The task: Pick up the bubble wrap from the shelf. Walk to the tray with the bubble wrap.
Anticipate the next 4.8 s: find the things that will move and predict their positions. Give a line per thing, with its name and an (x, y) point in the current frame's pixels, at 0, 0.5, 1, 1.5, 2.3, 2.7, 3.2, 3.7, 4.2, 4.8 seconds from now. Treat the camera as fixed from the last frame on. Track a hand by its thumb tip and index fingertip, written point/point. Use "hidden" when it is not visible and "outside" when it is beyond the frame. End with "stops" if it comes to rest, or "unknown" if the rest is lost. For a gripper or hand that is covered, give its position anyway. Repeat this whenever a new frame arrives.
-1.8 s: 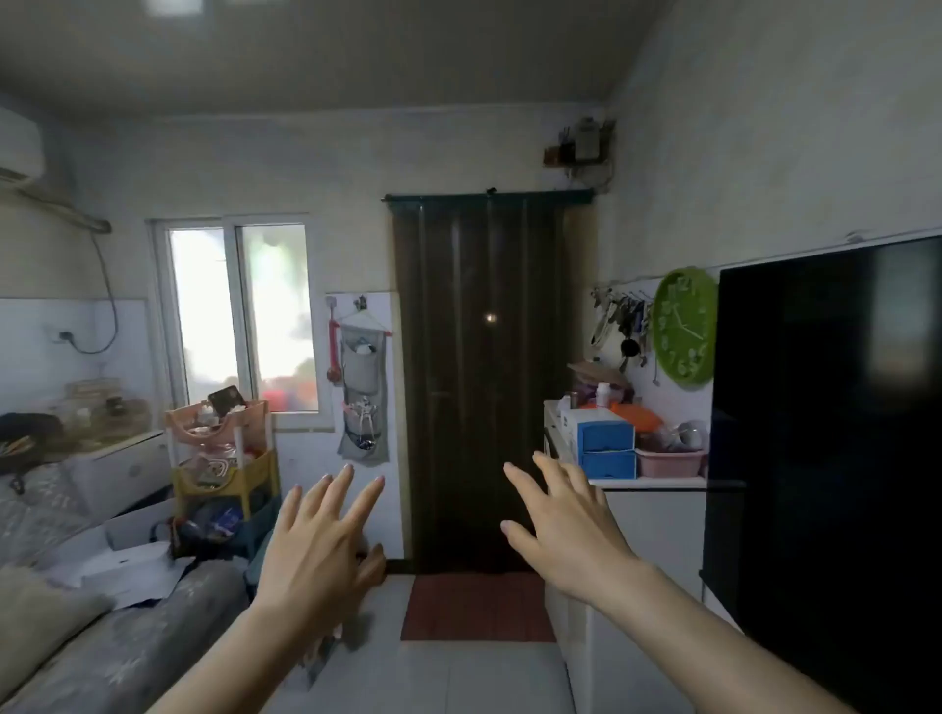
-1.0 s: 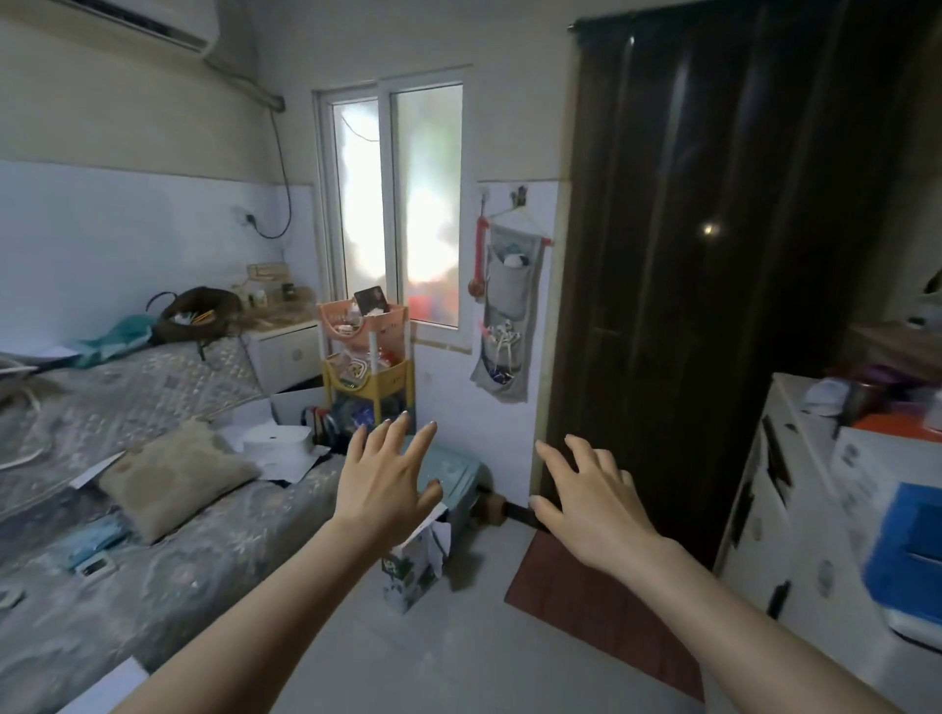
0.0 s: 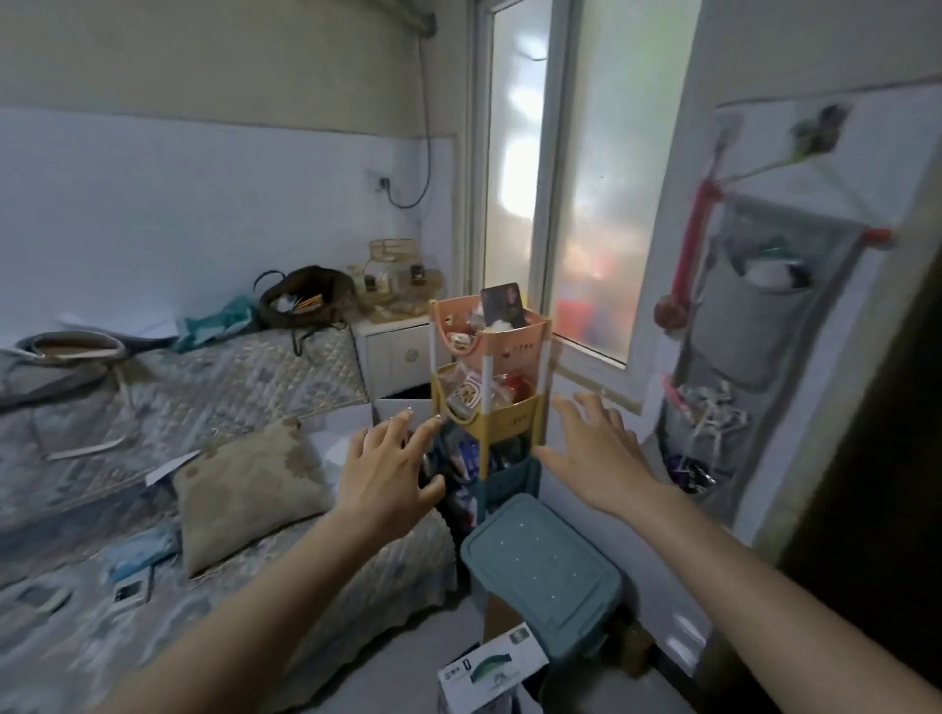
clear plastic bubble wrap: (499, 327) (499, 327) (499, 327) (493, 325) (472, 296) (504, 311) (523, 472) outside hidden hidden
left hand: (447, 469)/(436, 406) (394, 347)/(392, 314) (409, 318)/(408, 298) (476, 319)/(476, 305) (475, 287)/(476, 284) (493, 305)/(522, 291) (519, 435)/(543, 444) outside unknown
right hand: (534, 442)/(552, 390) (460, 354)/(476, 329) (472, 320)/(485, 303) (493, 322)/(500, 312) (487, 286)/(490, 286) (526, 298)/(518, 291) (538, 449)/(527, 438) unknown

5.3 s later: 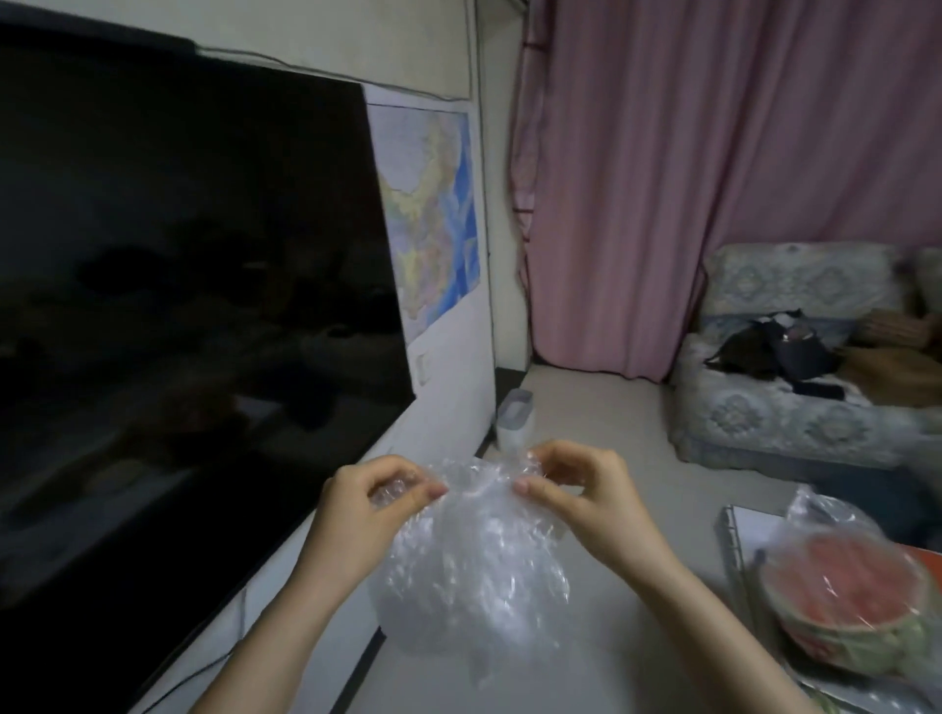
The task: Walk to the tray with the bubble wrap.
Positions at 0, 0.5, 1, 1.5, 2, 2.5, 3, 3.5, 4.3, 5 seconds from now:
clear plastic bubble wrap: (474, 562) (511, 363) (547, 315) (557, 269) (555, 238) (546, 230) (541, 218) (538, 214) (525, 222) (517, 230)
left hand: (446, 493)/(436, 495) (486, 332)/(487, 326) (562, 302)/(563, 292) (565, 260)/(566, 253) (551, 228)/(549, 223) (530, 224)/(528, 221) (535, 215)/(521, 207) (521, 207)/(518, 208) (502, 218)/(504, 221) (498, 228)/(500, 228)
right hand: (508, 484)/(518, 481) (562, 335)/(571, 333) (567, 283)/(572, 279) (567, 251)/(566, 242) (569, 224)/(572, 223) (550, 215)/(552, 213) (533, 209)/(533, 209) (525, 204)/(512, 190) (515, 204)/(514, 199) (509, 212)/(510, 206)

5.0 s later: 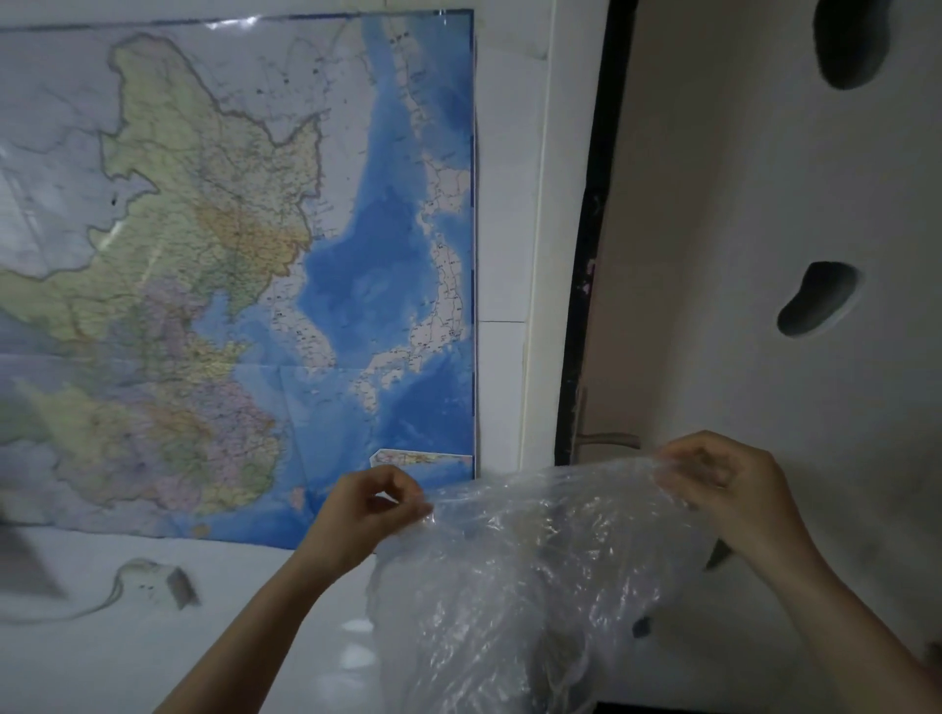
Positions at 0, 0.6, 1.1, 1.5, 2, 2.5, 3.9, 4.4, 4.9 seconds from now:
clear plastic bubble wrap: (523, 581) (452, 614) (432, 611) (445, 611) (450, 639) (444, 622) (436, 610) (472, 674) outside
left hand: (428, 506)/(421, 508) (427, 484)/(430, 510) (404, 492)/(412, 489) (380, 495)/(387, 458) (382, 602)/(374, 579) (426, 598)/(397, 470) (371, 528)/(363, 533) (368, 640)/(361, 582) (393, 711)/(392, 673)
right hand: (649, 479)/(656, 463) (474, 553)/(477, 481) (464, 505)/(480, 511) (493, 499)/(506, 514) (520, 507)/(535, 525) (490, 524)/(517, 547) (595, 547)/(607, 561) (599, 572)/(607, 578) (603, 713)/(626, 686)

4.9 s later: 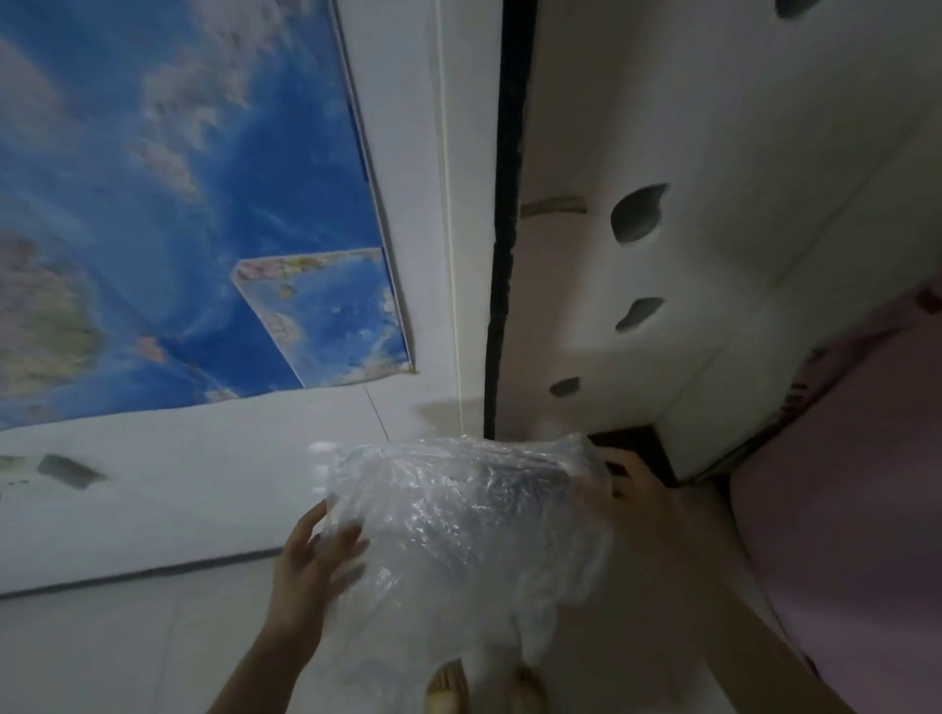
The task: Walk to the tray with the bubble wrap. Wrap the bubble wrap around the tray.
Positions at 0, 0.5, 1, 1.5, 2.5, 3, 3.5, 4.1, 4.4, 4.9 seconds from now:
clear plastic bubble wrap: (459, 559) (490, 594) (483, 602) (475, 582) (476, 590) (477, 584) (484, 579) (480, 582) stops
left hand: (355, 530)/(345, 499) (422, 586)/(411, 563) (461, 595)/(438, 565) (459, 566)/(441, 536) (458, 595)/(439, 555) (449, 587)/(428, 557) (448, 572)/(437, 546) (440, 601)/(424, 568) (444, 570)/(436, 551) (429, 565)/(417, 543)
right hand: (568, 482)/(586, 453) (560, 561)/(584, 529) (521, 571)/(544, 537) (505, 560)/(507, 530) (487, 575)/(497, 553) (512, 590)/(520, 549) (513, 561)/(514, 537) (503, 577)/(507, 554) (494, 591)/(490, 555) (493, 568)/(493, 545)

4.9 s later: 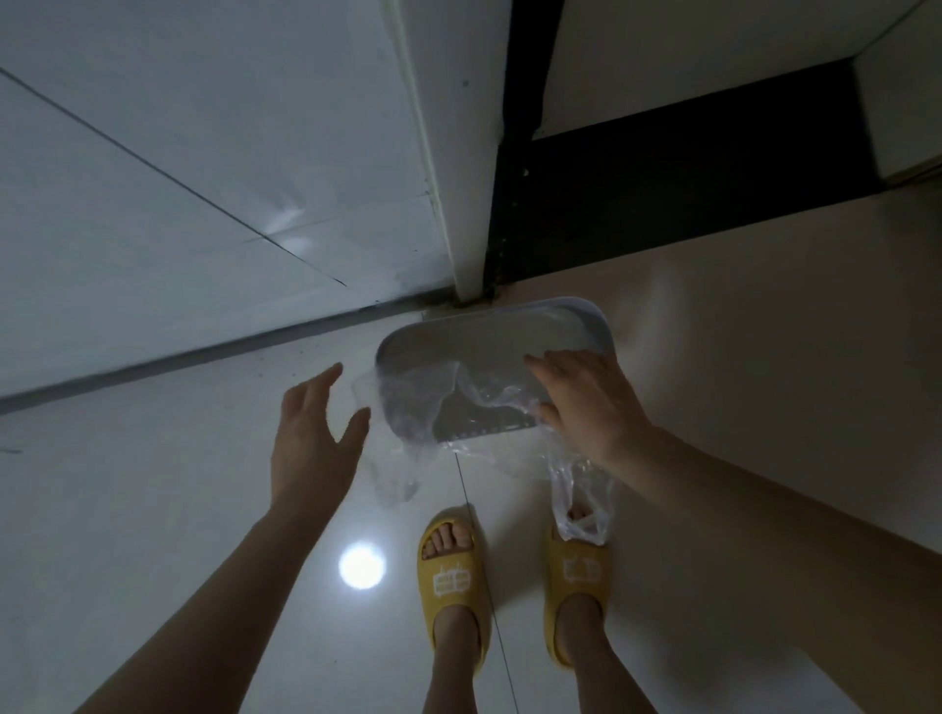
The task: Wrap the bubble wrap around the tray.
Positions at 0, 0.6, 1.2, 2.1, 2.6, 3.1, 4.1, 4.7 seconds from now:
clear plastic bubble wrap: (486, 430) (494, 429) (450, 390) (462, 389) (497, 380) (528, 362) (506, 366) (503, 373)
left hand: (374, 408)/(338, 360) (391, 438)/(377, 385) (329, 349)/(312, 341) (349, 378)/(336, 346) (498, 363)/(490, 296) (538, 351)/(528, 284) (443, 401)/(391, 314) (443, 419)/(381, 335)
right hand: (530, 397)/(525, 346) (481, 409)/(476, 370) (465, 309)/(448, 301) (479, 293)/(471, 279) (553, 362)/(541, 308) (632, 304)/(616, 297) (562, 356)/(585, 274) (580, 428)/(599, 340)

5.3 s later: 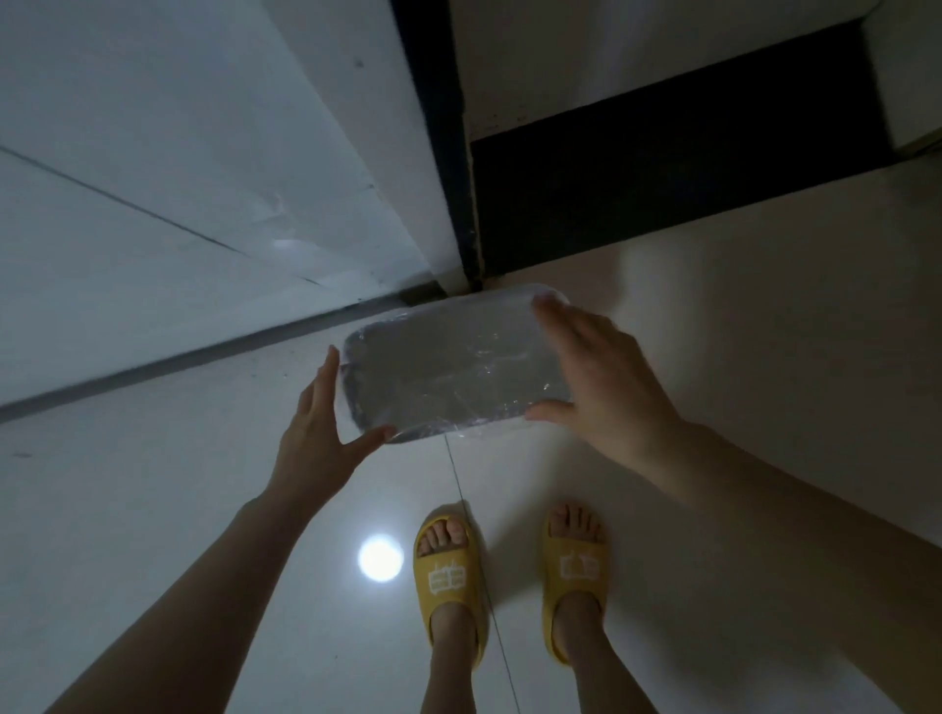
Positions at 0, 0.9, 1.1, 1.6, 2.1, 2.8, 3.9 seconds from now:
clear plastic bubble wrap: (459, 365) (439, 373) (446, 367) (431, 374) (448, 367) stops
left hand: (400, 428)/(333, 345) (345, 452)/(325, 449) (353, 438)/(332, 439) (385, 454)/(320, 350) (424, 448)/(370, 306) (406, 452)/(356, 314) (404, 451)/(349, 321)
right hand: (519, 418)/(536, 301) (412, 441)/(417, 418) (422, 436)/(432, 421) (488, 421)/(479, 312) (521, 427)/(486, 278) (512, 463)/(465, 339) (547, 424)/(518, 274)

